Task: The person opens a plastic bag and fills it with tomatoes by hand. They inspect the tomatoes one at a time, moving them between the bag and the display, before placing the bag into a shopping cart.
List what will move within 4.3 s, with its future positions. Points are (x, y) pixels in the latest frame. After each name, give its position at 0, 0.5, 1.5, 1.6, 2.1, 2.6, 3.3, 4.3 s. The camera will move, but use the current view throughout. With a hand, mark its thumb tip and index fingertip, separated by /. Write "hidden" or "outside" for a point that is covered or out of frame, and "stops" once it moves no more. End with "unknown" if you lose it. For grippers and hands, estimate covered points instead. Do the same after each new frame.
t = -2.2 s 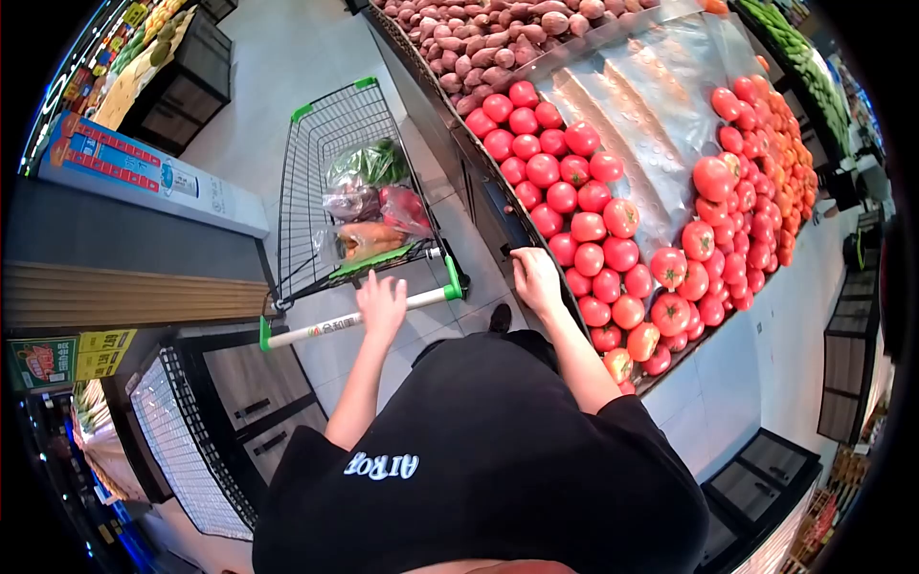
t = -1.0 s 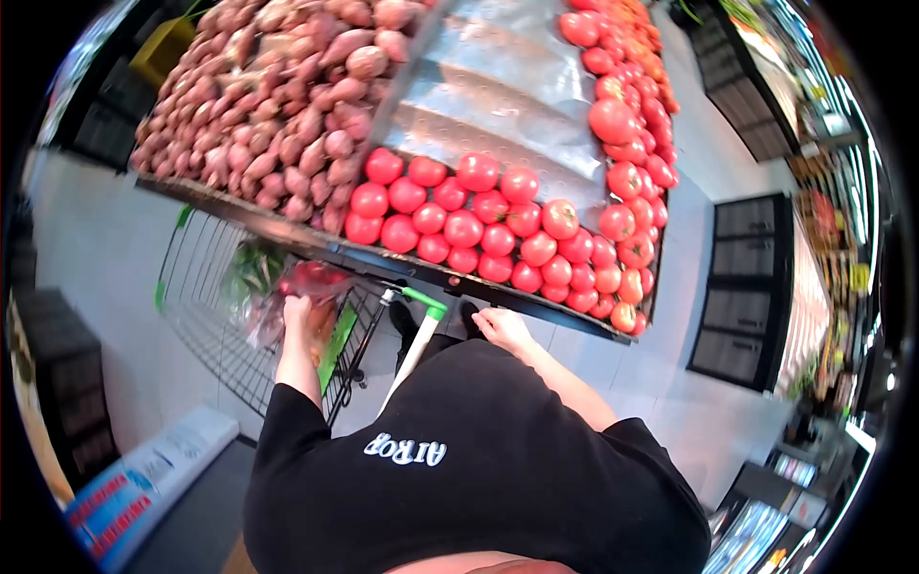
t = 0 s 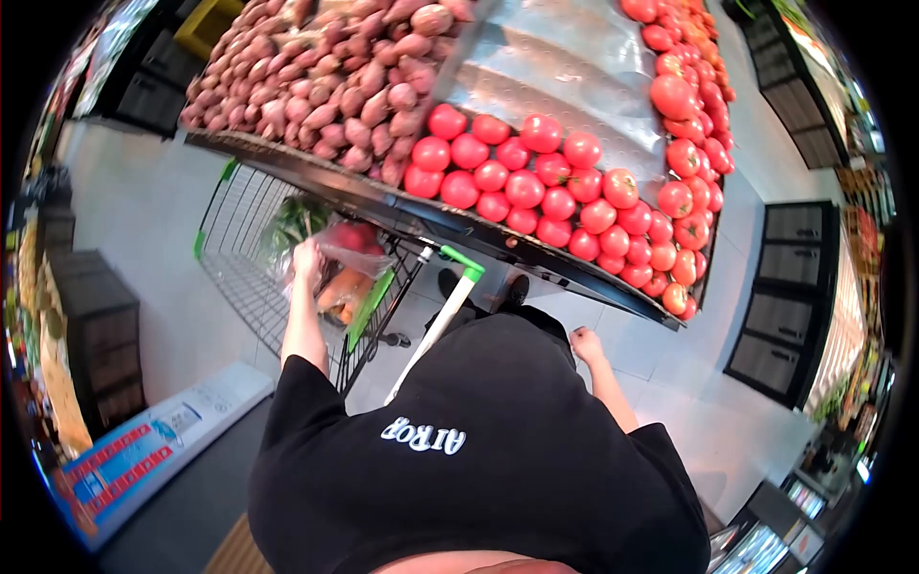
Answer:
clear plastic bag of tomatoes: (349, 245) (305, 271) (599, 262) (589, 250) (622, 234) (594, 169) (595, 185) (540, 194)
left hand: (311, 235)/(314, 248) (239, 267)/(241, 267) (482, 204)/(468, 148) (455, 149)/(447, 122) (522, 103)/(527, 145) (494, 109)/(468, 176) (548, 223)/(545, 208) (494, 199)/(505, 150)
right hand: (569, 334)/(571, 334) (519, 296)/(520, 288) (657, 290)/(653, 301) (666, 291)/(661, 301) (674, 252)/(669, 259) (664, 205)/(666, 212) (660, 206)/(663, 210) (561, 209)/(567, 163)

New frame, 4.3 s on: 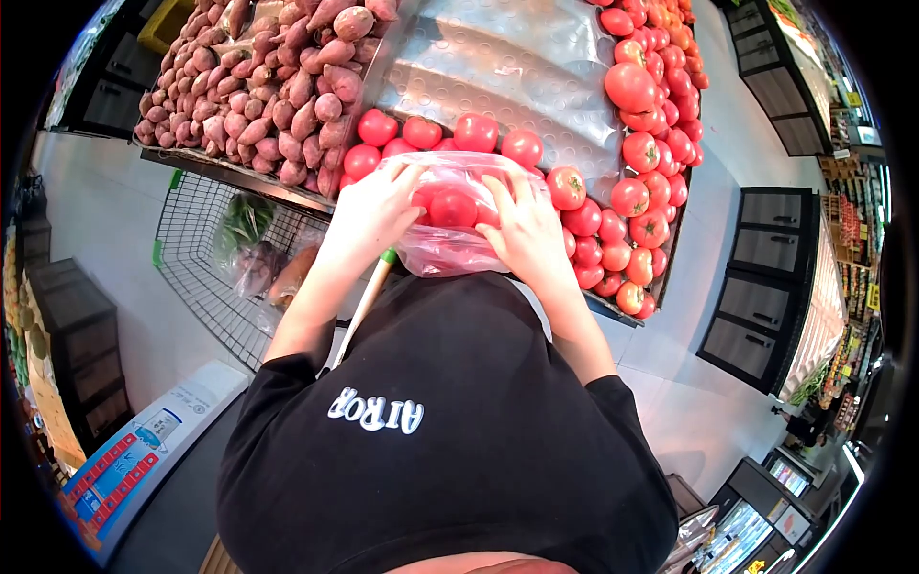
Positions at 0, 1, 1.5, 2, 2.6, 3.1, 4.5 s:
clear plastic bag of tomatoes: (454, 215) (448, 223) (438, 205) (438, 205) (465, 216) (467, 213) (472, 211)
red tomato: (452, 208) (487, 203) (492, 235) (487, 229) (405, 101) stops
left hand: (412, 217)/(422, 165) (452, 237)/(453, 172) (502, 276)/(499, 193) (480, 252)/(483, 185) (422, 115)/(399, 76) (414, 111)/(393, 73) (431, 208)/(431, 200)
right hand: (485, 223)/(489, 175) (484, 223)/(482, 183) (539, 207)/(481, 205) (461, 267)/(509, 185) (457, 264)/(459, 225) (466, 261)/(469, 235) (335, 537)/(301, 489)

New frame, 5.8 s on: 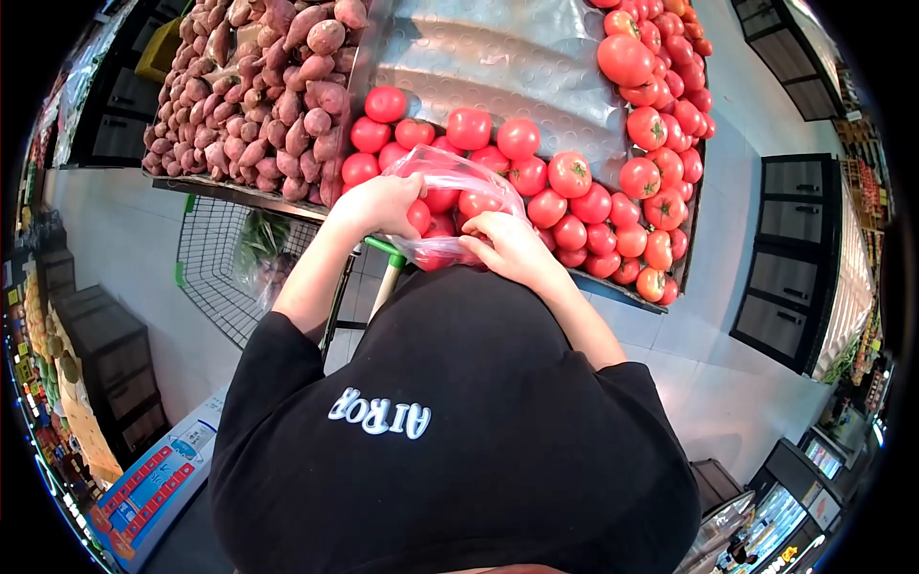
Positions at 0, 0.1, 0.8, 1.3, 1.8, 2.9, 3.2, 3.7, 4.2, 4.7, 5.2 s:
clear plastic bag of tomatoes: (452, 205) (453, 206) (441, 180) (441, 180) (441, 180) (454, 207) (448, 210) (445, 204) (412, 203) stops
red tomato: (415, 217) (417, 216) (461, 200) (471, 223) (476, 223) (601, 162) stops
red tomato: hidden hidden hidden hidden hidden hidden hidden (438, 241) (472, 212) (475, 230) (462, 244)
left hand: (409, 236)/(414, 195) (411, 233)/(420, 189) (416, 174)/(478, 184) (446, 196)/(483, 203) (470, 227)/(484, 211) (447, 247)/(453, 237) (438, 262)/(439, 256) (406, 249)/(406, 251) (445, 234)/(457, 182) (483, 265)/(481, 189) (458, 255)/(469, 219)
right hand: (466, 243)/(471, 235) (467, 245)/(471, 236) (459, 257)/(479, 167) (459, 262)/(477, 180) (458, 253)/(485, 190) (600, 175)/(606, 142) (486, 227)/(482, 209) (431, 265)/(440, 220) (476, 244)/(475, 176) (479, 246)/(481, 181) (468, 285)/(469, 198)

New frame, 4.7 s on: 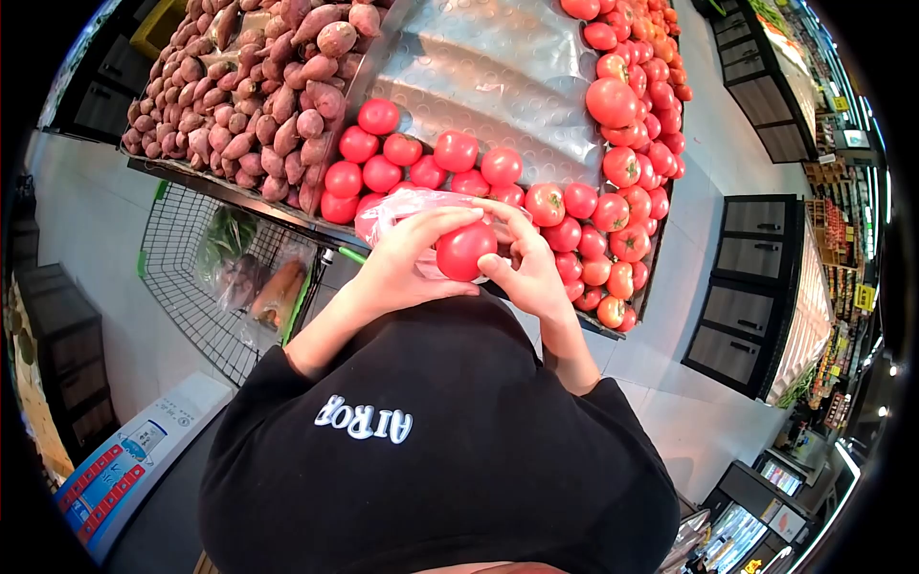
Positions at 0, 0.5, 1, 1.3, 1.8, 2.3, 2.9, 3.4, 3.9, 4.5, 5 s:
clear plastic bag of tomatoes: (412, 215) (412, 215) (412, 215) (412, 215) (412, 215) (455, 233) (453, 238) (444, 226) (446, 225) (442, 230) (429, 215)
red tomato: (465, 250) (451, 262) (475, 260) (470, 249) (474, 244) (521, 201) (538, 166) stops
orange-red tomato: hidden hidden hidden hidden hidden hidden hidden (455, 239) (459, 224) (497, 228) (491, 232)
left hand: (470, 283)/(478, 212) (450, 273)/(457, 239) (444, 229)/(453, 307) (439, 231)/(473, 278) (464, 285)/(466, 204) (465, 277)/(472, 219) (431, 266)/(432, 249) (435, 255)/(436, 244) (428, 225)/(454, 192) (446, 244)/(451, 199) (474, 269)/(471, 206)
right hand: (470, 265)/(474, 204) (455, 302)/(466, 219) (515, 226)/(464, 224) (486, 255)/(467, 223) (469, 281)/(486, 204) (509, 219)/(533, 173) (528, 178)/(541, 151) (465, 256)/(478, 247) (447, 249)/(479, 200) (509, 216)/(495, 208) (475, 256)/(510, 199)

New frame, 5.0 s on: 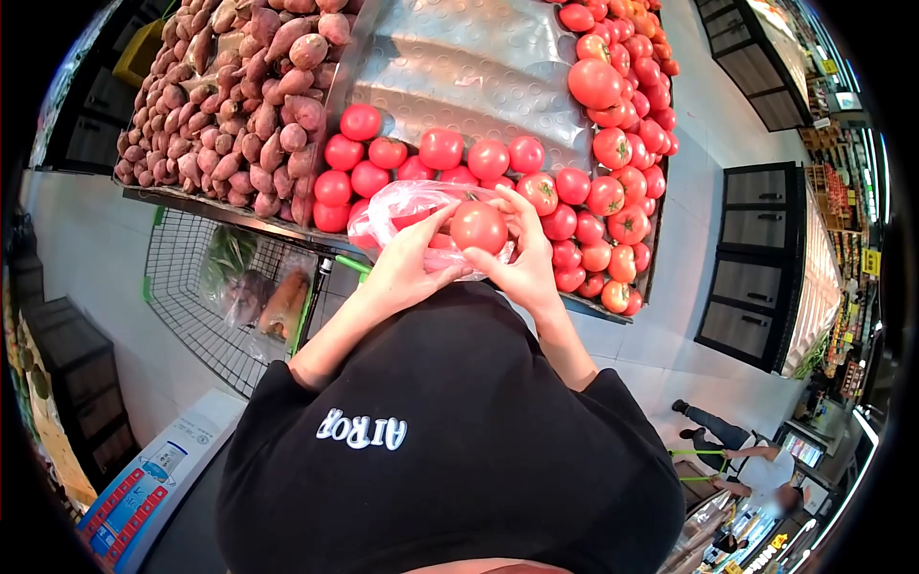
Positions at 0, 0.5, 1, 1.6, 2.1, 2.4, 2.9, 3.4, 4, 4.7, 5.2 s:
clear plastic bag of tomatoes: (416, 218) (416, 218) (416, 218) (416, 218) (426, 234) (418, 236) (436, 229) (438, 236) (445, 238) (427, 228) (414, 217)
orange-red tomato: (478, 228) (456, 236) (481, 240) (480, 227) (402, 118) stops
left hand: (465, 267)/(457, 204) (457, 257)/(450, 204) (454, 254)/(452, 235) (456, 253)/(451, 242) (431, 260)/(433, 246) (408, 261)/(410, 252) (430, 267)/(437, 243) (441, 291)/(437, 275) (408, 281)/(404, 272) (400, 241)/(402, 195) (379, 230)/(382, 197)
right hand: (465, 254)/(495, 193) (448, 271)/(467, 200) (484, 231)/(476, 208) (506, 211)/(475, 203) (397, 140)/(402, 93) (409, 143)/(406, 112) (469, 260)/(465, 245) (498, 281)/(491, 276) (525, 241)/(510, 222) (474, 259)/(471, 251) (407, 227)/(393, 209)

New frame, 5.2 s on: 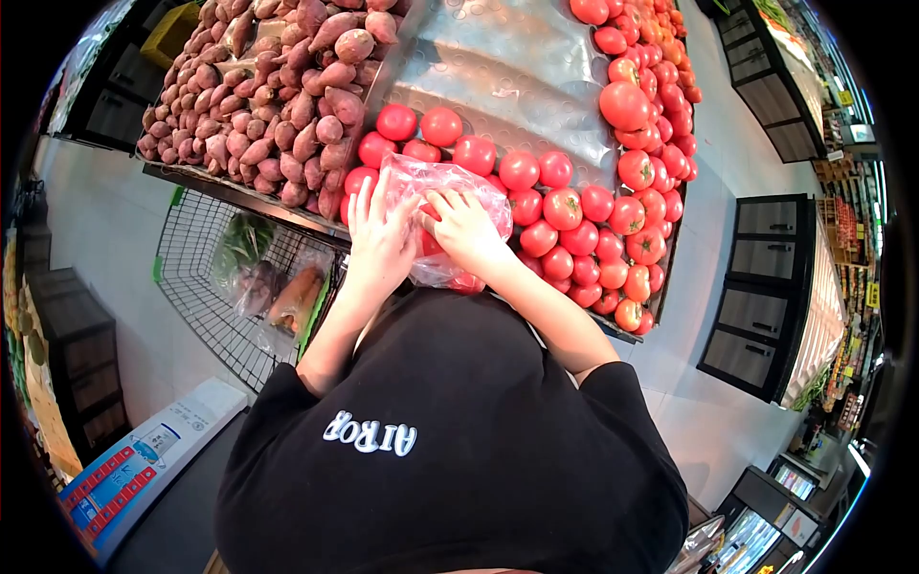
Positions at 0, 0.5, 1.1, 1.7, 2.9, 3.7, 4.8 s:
clear plastic bag of tomatoes: (445, 220) (444, 217) (448, 195) stops
red tomato with green stem: (434, 230) (439, 227) (491, 245) (482, 251) (476, 256) (489, 292) (501, 288)
left hand: (411, 229)/(417, 196) (406, 240)/(415, 207) (482, 299)/(479, 211) (489, 286)/(483, 210) (479, 283)/(469, 216) (509, 321)/(523, 277) (542, 333)/(561, 300)
right hand: (437, 229)/(424, 210) (447, 224)/(429, 193) (526, 226)/(476, 229) (506, 238)/(476, 225) (462, 283)/(479, 217) (477, 301)/(459, 251) (476, 283)/(473, 241)

